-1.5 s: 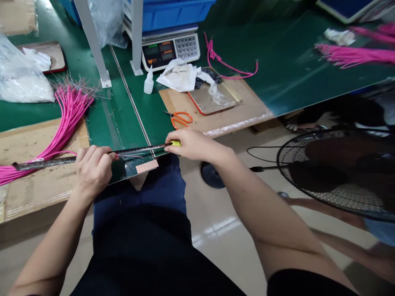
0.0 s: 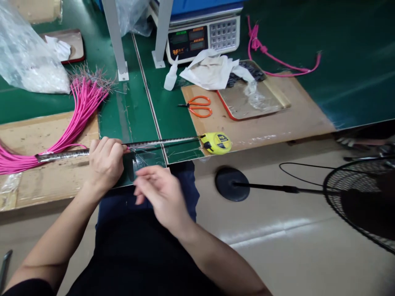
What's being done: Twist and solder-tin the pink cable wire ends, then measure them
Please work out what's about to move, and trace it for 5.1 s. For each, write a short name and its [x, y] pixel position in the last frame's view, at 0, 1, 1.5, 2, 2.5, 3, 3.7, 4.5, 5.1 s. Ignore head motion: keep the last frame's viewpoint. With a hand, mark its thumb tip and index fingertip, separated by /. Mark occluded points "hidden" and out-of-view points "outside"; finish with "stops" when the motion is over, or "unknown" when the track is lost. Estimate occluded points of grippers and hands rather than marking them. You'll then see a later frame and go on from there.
yellow tape measure: [215, 143] [214, 137] [219, 133] [220, 134] stops
single pink cable: [79, 146] [76, 141] [82, 135] [85, 135] [85, 136] [83, 136] [81, 136] [81, 136] [84, 135]
right hand: [143, 170]/[144, 170] [136, 142]/[140, 149] [138, 139]/[140, 147] [141, 138]/[142, 146] [141, 139]/[141, 147] [144, 138]/[145, 148] stops

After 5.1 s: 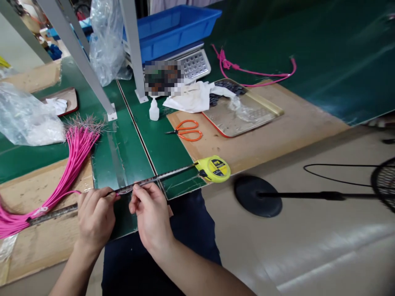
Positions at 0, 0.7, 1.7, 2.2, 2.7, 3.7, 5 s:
right hand: [133, 183]/[138, 192] [130, 189]/[136, 192] [129, 188]/[136, 194] [136, 180]/[140, 189] [138, 180]/[142, 189] [132, 190]/[142, 188] [110, 240]/[117, 204]

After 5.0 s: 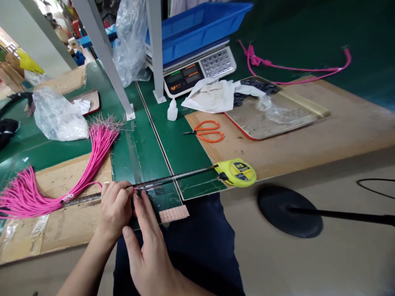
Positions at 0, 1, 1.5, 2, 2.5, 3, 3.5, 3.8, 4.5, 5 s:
right hand: [128, 229]/[136, 197] [142, 209]/[144, 181] [152, 198]/[142, 184] [147, 186]/[144, 186] [149, 184]/[149, 188] [150, 181]/[162, 191] [152, 178]/[167, 186] [152, 180]/[166, 186] [150, 179]/[167, 185] [153, 179]/[168, 183]

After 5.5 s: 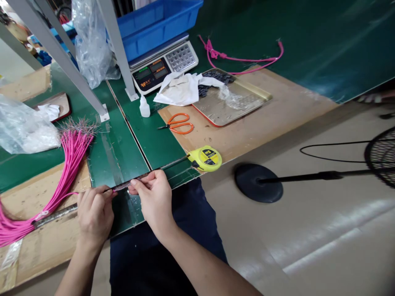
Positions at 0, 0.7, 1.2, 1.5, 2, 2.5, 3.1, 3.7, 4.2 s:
yellow tape measure: [206, 159] [208, 157] [204, 158] [192, 162] [188, 158] [205, 155] [214, 154] [213, 153] [199, 165]
single pink cable: [72, 193] [72, 192] [71, 194] [68, 195] [69, 194] [73, 192] [78, 188] [78, 188] [68, 197]
right hand: [131, 177]/[147, 179] [134, 177]/[148, 178] [134, 176]/[148, 178] [135, 177]/[148, 179] [135, 176]/[149, 178] [139, 179]/[150, 183] [142, 181]/[146, 185] [142, 182]/[147, 185] [138, 178]/[147, 180]

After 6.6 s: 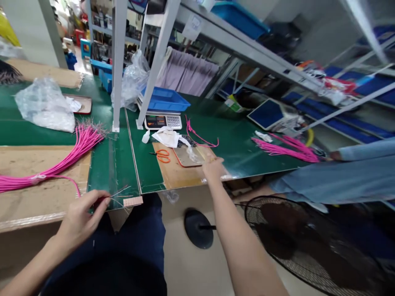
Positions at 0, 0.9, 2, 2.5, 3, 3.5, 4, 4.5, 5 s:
single pink cable: [69, 178] [77, 183] [99, 198] hidden hidden hidden hidden [95, 193] [67, 177]
bundle of pink cables: [39, 178] [39, 178] [46, 181] [48, 179] [40, 182] [33, 182] [36, 182] [41, 179] [40, 177]
left hand: [108, 200]/[109, 200] [115, 205]/[116, 199] [40, 180]/[44, 182] [43, 179]/[41, 182] [31, 176]/[28, 180] [1, 165]/[2, 165] [1, 164]/[8, 159] [35, 178]/[39, 180] [41, 169]/[40, 174]

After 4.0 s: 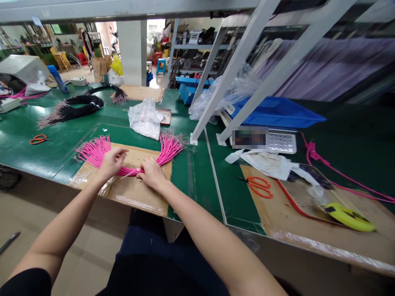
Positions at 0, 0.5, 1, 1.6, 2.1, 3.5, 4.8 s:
single pink cable: hidden [175, 199] [153, 175] [152, 175] [152, 175] [167, 212] [231, 194]
left hand: [124, 155]/[126, 152] [135, 169]/[136, 171] [140, 164]/[137, 166] [143, 166]/[137, 168] [142, 165]/[138, 166] [142, 164]/[140, 165] [144, 168]/[141, 166]
right hand: [136, 175]/[141, 172] [149, 175]/[148, 168] [157, 177]/[157, 177] [156, 178]/[156, 176] [157, 178]/[155, 176] [152, 181]/[153, 177] [317, 227]/[335, 244]

